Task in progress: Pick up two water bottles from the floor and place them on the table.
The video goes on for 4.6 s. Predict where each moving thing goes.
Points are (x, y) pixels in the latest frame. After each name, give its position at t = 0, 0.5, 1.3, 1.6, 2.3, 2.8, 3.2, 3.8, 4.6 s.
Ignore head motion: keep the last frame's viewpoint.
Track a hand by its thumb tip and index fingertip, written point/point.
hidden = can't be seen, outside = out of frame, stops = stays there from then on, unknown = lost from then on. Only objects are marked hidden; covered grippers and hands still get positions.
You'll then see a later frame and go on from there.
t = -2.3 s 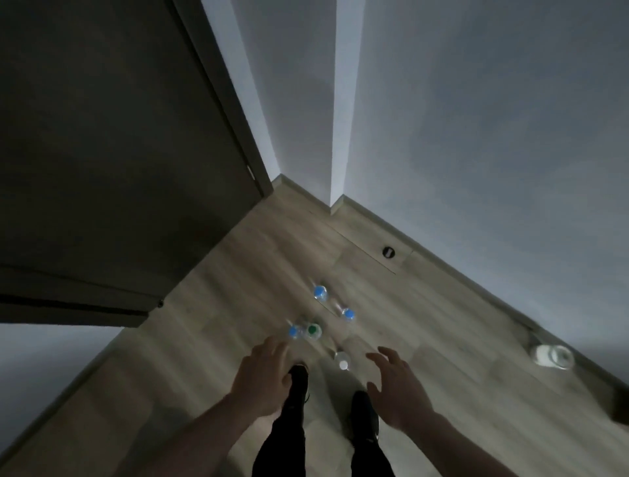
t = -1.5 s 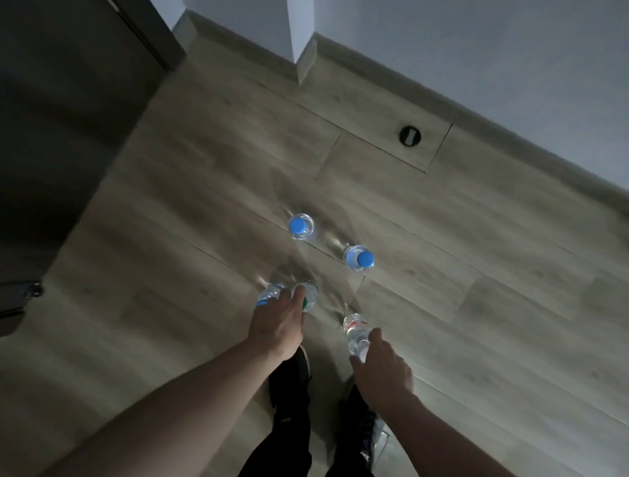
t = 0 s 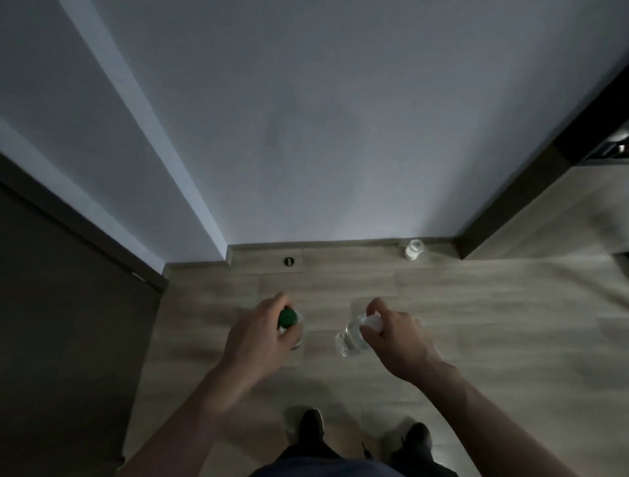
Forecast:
green-capped water bottle: (291, 325) (433, 339) outside outside outside outside outside outside outside
white-capped water bottle: (356, 335) (539, 387) outside outside outside outside outside outside outside
left hand: (300, 322)/(289, 319) (455, 334)/(445, 330) outside outside outside outside outside outside outside
right hand: (362, 325)/(369, 318) (531, 365)/(539, 357) outside outside outside outside outside outside outside

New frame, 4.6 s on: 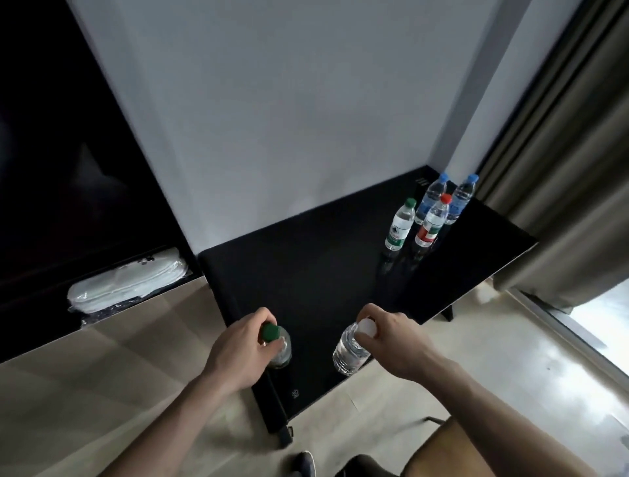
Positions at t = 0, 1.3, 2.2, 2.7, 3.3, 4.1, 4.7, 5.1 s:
green-capped water bottle: (277, 346) (348, 256) (357, 242) (357, 242) hidden hidden hidden hidden
white-capped water bottle: (353, 347) (406, 227) (419, 214) (413, 228) hidden hidden hidden hidden
left hand: (282, 339)/(271, 332) (360, 232)/(354, 230) (370, 217)/(355, 204) (285, 339)/(263, 323) outside unknown
right hand: (358, 332)/(363, 325) (393, 231)/(391, 228) (399, 212)/(394, 204) (309, 303)/(288, 290) outside unknown

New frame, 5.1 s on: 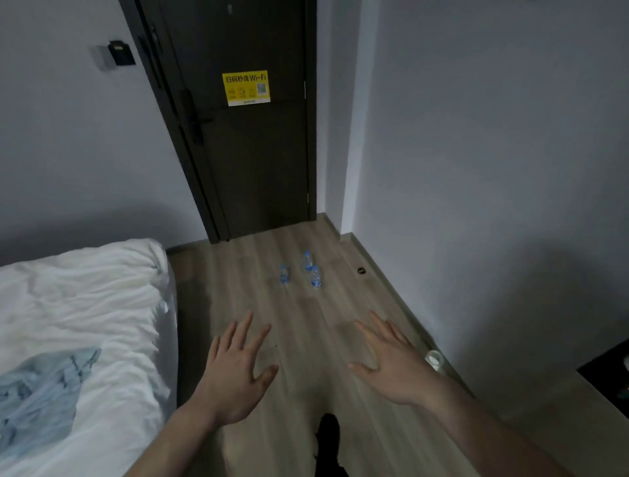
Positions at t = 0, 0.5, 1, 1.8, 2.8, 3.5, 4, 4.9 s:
blue-capped water bottle: (309, 262) (309, 262) (309, 262) (309, 262) (308, 262) (306, 243) (308, 195) (333, 226)
blue-capped water bottle: (316, 278) (316, 278) (316, 278) (316, 278) (315, 279) (315, 263) (317, 218) (328, 267)
left hand: (275, 360)/(267, 318) (264, 250)/(259, 227) (266, 207)/(264, 194) (287, 191)/(290, 187) (307, 252)/(310, 250) (306, 229)/(309, 226) (309, 176)/(310, 173) (330, 197)/(331, 191)
right hand: (348, 358)/(354, 314) (311, 244)/(315, 224) (302, 206)/(308, 195) (314, 197)/(322, 194) (315, 257)/(319, 260) (316, 243)/(318, 242) (316, 188)/(317, 190) (323, 218)/(327, 220)

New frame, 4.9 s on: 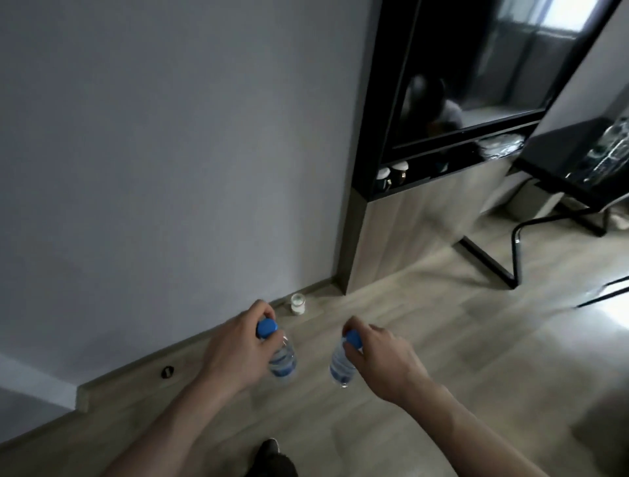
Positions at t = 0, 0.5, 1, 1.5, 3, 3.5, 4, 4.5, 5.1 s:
blue-capped water bottle: (277, 349) (395, 297) (466, 245) (538, 215) outside outside outside (611, 134) (593, 134)
blue-capped water bottle: (345, 360) (462, 311) (527, 251) (601, 225) outside outside outside outside outside
left hand: (281, 330)/(270, 326) (420, 270)/(408, 265) (495, 219)/(486, 213) (579, 187)/(567, 180) outside outside outside outside (618, 112)/(615, 111)
right hand: (344, 339)/(345, 334) (477, 289)/(482, 287) (548, 232)/(551, 230) (623, 203)/(627, 203) outside outside outside outside outside

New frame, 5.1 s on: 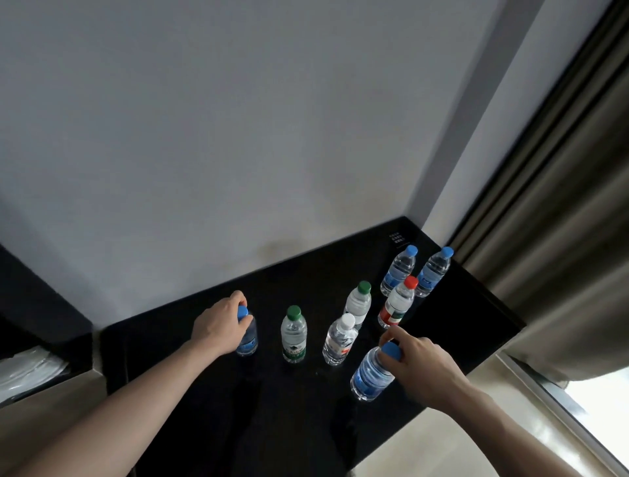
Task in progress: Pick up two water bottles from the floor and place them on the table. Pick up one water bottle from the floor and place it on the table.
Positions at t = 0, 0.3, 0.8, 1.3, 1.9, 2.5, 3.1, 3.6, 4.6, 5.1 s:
blue-capped water bottle: (374, 372) (400, 344) (412, 329) (408, 331) (419, 337) hidden hidden hidden hidden hidden
left hand: (249, 311)/(242, 308) (259, 305)/(251, 303) (256, 325)/(237, 307) (297, 355)/(284, 339) (256, 422)/(249, 409) unknown
right hand: (378, 352)/(385, 345) (396, 330)/(401, 325) (403, 321)/(404, 314) (397, 327)/(400, 322) (354, 358)/(350, 344) outside unknown

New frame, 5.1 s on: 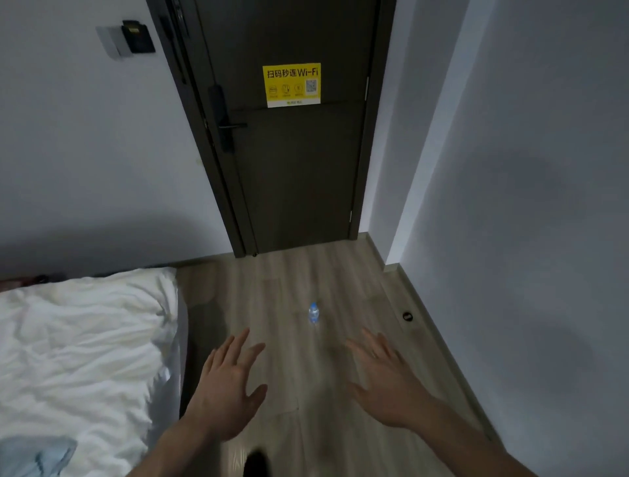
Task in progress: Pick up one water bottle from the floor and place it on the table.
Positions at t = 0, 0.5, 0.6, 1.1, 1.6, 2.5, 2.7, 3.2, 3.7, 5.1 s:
blue-capped water bottle: (313, 313) (313, 313) (313, 313) (313, 313) (313, 313) (322, 274) (330, 248) (365, 247) (407, 344) hidden
left hand: (266, 390)/(263, 345) (276, 270)/(283, 250) (285, 258)/(293, 242) (307, 253)/(312, 244) (315, 294)/(321, 288) (326, 262)/(328, 258) (334, 234)/(336, 228) (364, 227)/(365, 221) (414, 323)/(417, 312) unknown
right hand: (347, 382)/(347, 337) (323, 270)/(334, 250) (331, 259)/(343, 241) (346, 249)/(357, 238) (341, 287)/(351, 282) (340, 271)/(353, 267) (342, 252)/(361, 249) (360, 260)/(388, 262) (400, 402)/(453, 418) unknown

